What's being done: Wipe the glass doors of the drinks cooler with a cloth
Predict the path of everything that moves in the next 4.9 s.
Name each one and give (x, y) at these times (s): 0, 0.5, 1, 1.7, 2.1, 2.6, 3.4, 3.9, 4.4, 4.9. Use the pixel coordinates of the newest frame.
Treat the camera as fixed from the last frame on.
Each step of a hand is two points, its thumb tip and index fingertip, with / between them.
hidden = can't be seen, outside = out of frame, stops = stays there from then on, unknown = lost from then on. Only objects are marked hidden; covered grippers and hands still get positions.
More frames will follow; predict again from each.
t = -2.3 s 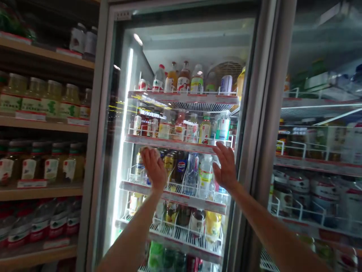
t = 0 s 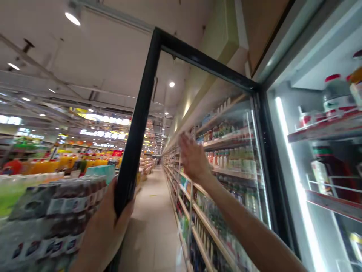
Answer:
small white cloth: (186, 138) (221, 134) (234, 161) (220, 175) (238, 177) (238, 183) (234, 200) (196, 207) (238, 201) (249, 201)
framed glass cooler door: hidden (201, 178) (204, 180) (199, 187) (199, 189) (200, 188) (206, 192) (205, 196) (202, 191) (202, 191)
right hand: (188, 155)/(184, 140) (214, 147)/(212, 136) (224, 173)/(220, 162) (221, 190)/(219, 175) (220, 195)/(220, 181) (224, 198)/(228, 183) (223, 215)/(227, 199) (207, 222)/(204, 205) (233, 216)/(233, 200) (232, 213)/(238, 198)

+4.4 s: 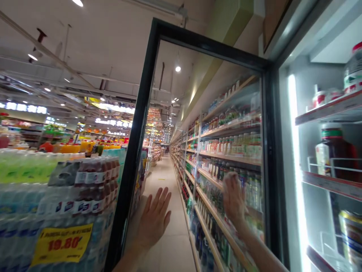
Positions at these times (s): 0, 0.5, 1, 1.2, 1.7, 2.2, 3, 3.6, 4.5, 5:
small white cloth: (231, 179) (241, 179) (217, 176) (226, 168) (214, 170) (222, 167) (228, 139) (239, 125) (190, 127) (178, 138)
framed glass cooler door: (199, 170) (199, 170) (198, 171) (199, 171) (198, 169) (204, 168) (197, 167) (197, 160) (202, 162) (201, 163)
left hand: (166, 210)/(171, 194) (168, 211)/(172, 195) (168, 210)/(171, 194) (166, 211)/(171, 195) (167, 211)/(171, 195) (170, 213)/(171, 196) (166, 202)/(175, 189) (178, 163)/(181, 148) (190, 129)/(193, 119) (181, 162)/(188, 148)
right hand: (226, 191)/(227, 178) (224, 188)/(232, 176) (216, 188)/(218, 175) (212, 183)/(214, 169) (211, 182)/(212, 168) (218, 180)/(218, 167) (211, 157)/(214, 142) (230, 136)/(234, 124) (220, 150)/(221, 138) (219, 154)/(219, 141)

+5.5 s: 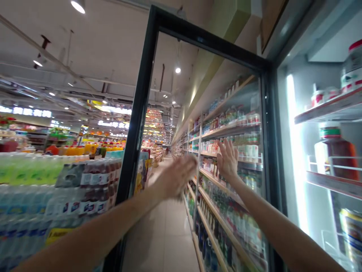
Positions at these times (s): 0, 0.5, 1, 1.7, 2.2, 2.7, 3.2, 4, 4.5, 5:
small white cloth: (188, 171) (176, 210) (177, 153) (185, 150) (176, 203) (179, 149) (189, 160) (173, 144) (183, 185) (176, 141)
left hand: (186, 184)/(194, 171) (179, 199)/(193, 186) (179, 188)/(188, 173) (189, 176)/(197, 163) (179, 189)/(192, 178) (185, 169)/(188, 153) (186, 168)/(191, 157) (182, 166)/(186, 152) (181, 178)/(188, 164) (181, 153)/(182, 139)
right hand: (219, 154)/(218, 142) (219, 154)/(218, 143) (219, 154)/(218, 143) (221, 154)/(219, 143) (220, 154)/(218, 144) (217, 162)/(218, 149) stops

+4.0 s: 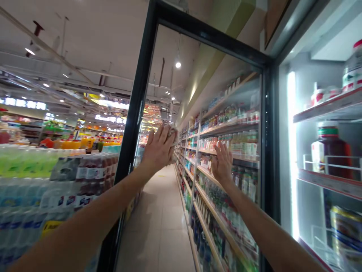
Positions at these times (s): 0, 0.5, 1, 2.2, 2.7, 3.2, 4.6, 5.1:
small white cloth: (171, 139) (180, 180) (174, 136) (197, 158) (237, 147) (201, 171) (234, 214) (244, 196)
left hand: (179, 161)/(184, 147) (178, 173)/(186, 160) (179, 149)/(180, 134) (189, 169)/(188, 148) (182, 165)/(180, 147) (182, 200)/(182, 182) (182, 224)/(183, 207) (181, 225)/(183, 209)
right hand: (215, 158)/(215, 146) (215, 158)/(215, 146) (215, 158)/(215, 146) (193, 164)/(198, 147) (226, 153)/(229, 140) (206, 178)/(206, 164) (221, 222)/(222, 207) (229, 202)/(236, 189)

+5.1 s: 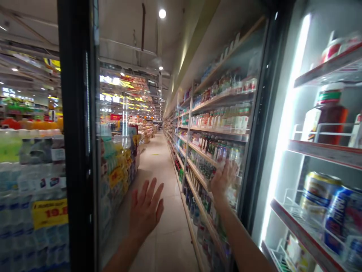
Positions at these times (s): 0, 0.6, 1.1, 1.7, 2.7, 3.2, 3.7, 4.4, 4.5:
small white cloth: (228, 168) (234, 166) (235, 158) (214, 159) (222, 141) (213, 145) (238, 140) (247, 119) (242, 117)
framed glass cooler door: (173, 132) (173, 128) (173, 132) (169, 131) (175, 132) (176, 132) (173, 129) (176, 124) (175, 124)
left hand: (162, 200)/(163, 186) (162, 202)/(163, 188) (163, 201)/(163, 187) (159, 201)/(164, 188) (148, 170)/(144, 152) (149, 170)/(145, 152) (149, 170)/(145, 153) (145, 170)/(144, 154) (146, 162)/(146, 144)
right hand: (213, 175)/(220, 163) (222, 172)/(225, 159) (225, 167)/(230, 155) (207, 167)/(206, 154) (221, 144)/(222, 134) (209, 149)/(207, 137) (222, 144)/(226, 130) (228, 121)/(232, 107) (230, 119)/(236, 105)

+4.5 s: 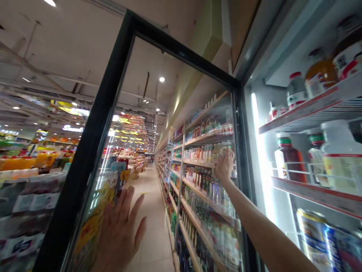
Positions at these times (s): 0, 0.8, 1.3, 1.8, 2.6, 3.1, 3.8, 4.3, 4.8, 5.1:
small white cloth: (227, 156) (223, 133) (172, 132) (186, 136) (219, 162) (203, 175) (220, 200) (190, 224) (223, 224) (201, 227)
framed glass cooler door: (171, 166) (171, 167) (171, 171) (170, 175) (172, 171) (169, 172) (168, 171) (167, 174) stops
left hand: (141, 208)/(144, 189) (145, 160)/(143, 140) (144, 160)/(143, 142) (144, 162)/(142, 145) (150, 177)/(149, 158) (159, 190)/(158, 171) (166, 213)/(165, 192) (156, 247)/(155, 224) (155, 244)/(155, 221) (155, 243)/(155, 221)
right hand: (218, 158)/(221, 147) (210, 134)/(213, 124) (180, 140)/(175, 128) (181, 146)/(179, 134) (200, 171)/(203, 157) (201, 184)/(203, 169) (214, 208)/(218, 193) (194, 230)/(193, 212) (208, 233)/(213, 216) (198, 238)/(199, 220)

